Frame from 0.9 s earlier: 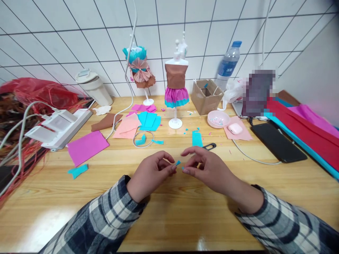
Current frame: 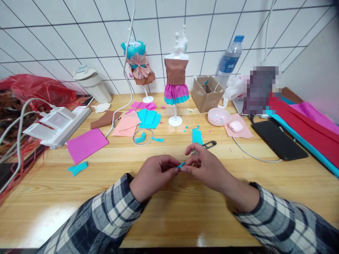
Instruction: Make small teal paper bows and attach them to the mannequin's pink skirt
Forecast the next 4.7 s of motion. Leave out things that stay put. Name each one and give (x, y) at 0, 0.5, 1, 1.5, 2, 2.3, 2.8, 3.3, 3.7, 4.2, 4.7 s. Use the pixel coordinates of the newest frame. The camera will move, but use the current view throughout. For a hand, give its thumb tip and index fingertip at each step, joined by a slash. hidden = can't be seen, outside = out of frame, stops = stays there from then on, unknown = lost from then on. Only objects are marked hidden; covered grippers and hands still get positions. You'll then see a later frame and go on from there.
left hand: (181, 171)/(183, 168) (183, 168)/(182, 170) (181, 162)/(178, 157) (184, 165)/(167, 161) (183, 166)/(172, 161) (183, 168)/(182, 167) (181, 164)/(179, 167) (181, 163)/(180, 165) (181, 165)/(182, 171) (183, 168)/(182, 172) (179, 165)/(175, 170)
right hand: (182, 169)/(187, 157) (183, 169)/(185, 158) (181, 167)/(179, 155) (182, 166)/(177, 155) (181, 166)/(179, 165) (181, 165)/(183, 163) (181, 163)/(181, 163) (183, 162)/(183, 163) (181, 165)/(180, 163) stops

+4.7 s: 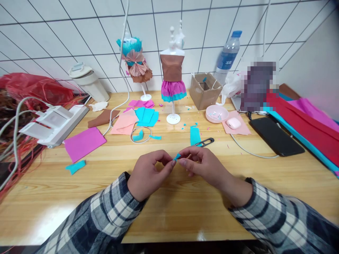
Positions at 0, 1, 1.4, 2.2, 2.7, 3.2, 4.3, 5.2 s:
small teal paper bow: (177, 157) (178, 163) (178, 156) (177, 159) (175, 161) (174, 167) (175, 163) (174, 156)
left hand: (176, 162)/(172, 167) (180, 165)/(180, 169) (179, 163)/(178, 166) (176, 159)/(177, 161) (177, 163)/(176, 160) (174, 168)/(176, 170) (171, 163)/(175, 154) (178, 161)/(177, 170)
right hand: (178, 162)/(177, 159) (178, 162)/(181, 162) (180, 159)/(176, 151) (183, 157)/(180, 156) (180, 166)/(176, 157) (181, 166)/(179, 166) (182, 163)/(181, 165) (179, 160)/(176, 158)

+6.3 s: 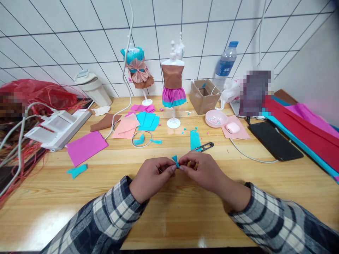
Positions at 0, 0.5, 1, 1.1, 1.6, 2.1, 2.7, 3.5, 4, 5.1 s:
small teal paper bow: (176, 162) (175, 162) (179, 171) (180, 171) (177, 165) (178, 167) (177, 162) (181, 167) (177, 172) (178, 153)
left hand: (177, 167)/(178, 172) (177, 169)/(177, 174) (176, 175)/(175, 178) (176, 175)/(176, 177) (178, 168)/(177, 165) (177, 165)/(176, 169) (177, 162)/(176, 166) (180, 168)/(177, 173) (178, 171)/(175, 174) (176, 155)/(177, 157)
right hand: (181, 167)/(178, 166) (182, 167)/(178, 168) (181, 175)/(182, 173) (181, 176)/(182, 174) (182, 168)/(182, 169) (181, 165)/(182, 166) (179, 166)/(182, 166) (178, 171)/(173, 155) (180, 171)/(177, 169) (202, 146)/(198, 144)

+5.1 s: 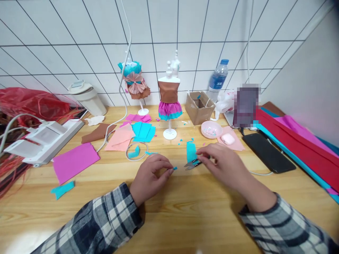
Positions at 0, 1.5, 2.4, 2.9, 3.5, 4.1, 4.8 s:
black thread snips: (194, 163) (182, 165) (178, 173) (180, 173) (178, 174) (177, 173) (188, 167)
left hand: (173, 171)/(174, 172) (170, 165)/(170, 169) (172, 169)/(172, 172) (175, 172)/(174, 176) (175, 172)/(174, 175) (175, 173)/(175, 176) (177, 175)/(171, 161)
right hand: (199, 160)/(195, 158) (185, 165)/(183, 172) (178, 176)/(178, 179) (177, 176)/(178, 178) (177, 174)/(181, 180) (178, 172)/(182, 180) (184, 170)/(181, 165)

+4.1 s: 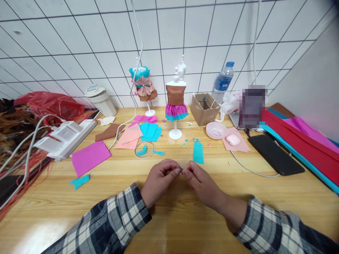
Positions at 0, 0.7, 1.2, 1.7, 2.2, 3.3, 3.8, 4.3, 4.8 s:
small teal paper bow: (181, 169) (180, 169) (184, 174) (183, 174) (184, 175) (185, 171) (187, 170) (188, 170) (184, 167)
black thread snips: (183, 170) (193, 165) (203, 163) stops
left hand: (180, 170)/(180, 173) (183, 172)/(177, 159) (183, 172)/(183, 174) (185, 175)/(182, 175) (185, 174)/(182, 176) (183, 171)/(181, 172) (185, 171)/(183, 173) stops
right hand: (183, 170)/(187, 177) (189, 168)/(186, 163) (186, 169)/(184, 172) (185, 172)/(185, 174) (185, 176)/(184, 171) (186, 169)/(186, 169) (186, 168)/(188, 169) (187, 167)/(189, 168) (184, 170)/(183, 165)

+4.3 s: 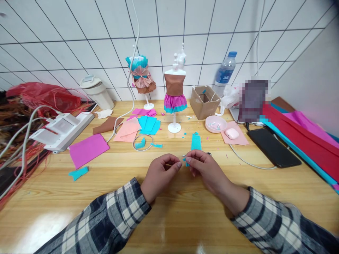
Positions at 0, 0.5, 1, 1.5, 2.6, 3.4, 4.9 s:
left hand: (183, 164)/(180, 166) (183, 165)/(181, 167) (183, 165)/(180, 167) (181, 168)/(179, 170) (183, 171)/(179, 170) (182, 166)/(180, 167) (182, 168)/(180, 167)
right hand: (185, 159)/(187, 160) (182, 162)/(181, 158) (182, 164)/(183, 165) (186, 168)/(186, 170) (186, 168)/(185, 169) (185, 168)/(183, 166) (183, 167)/(183, 167)

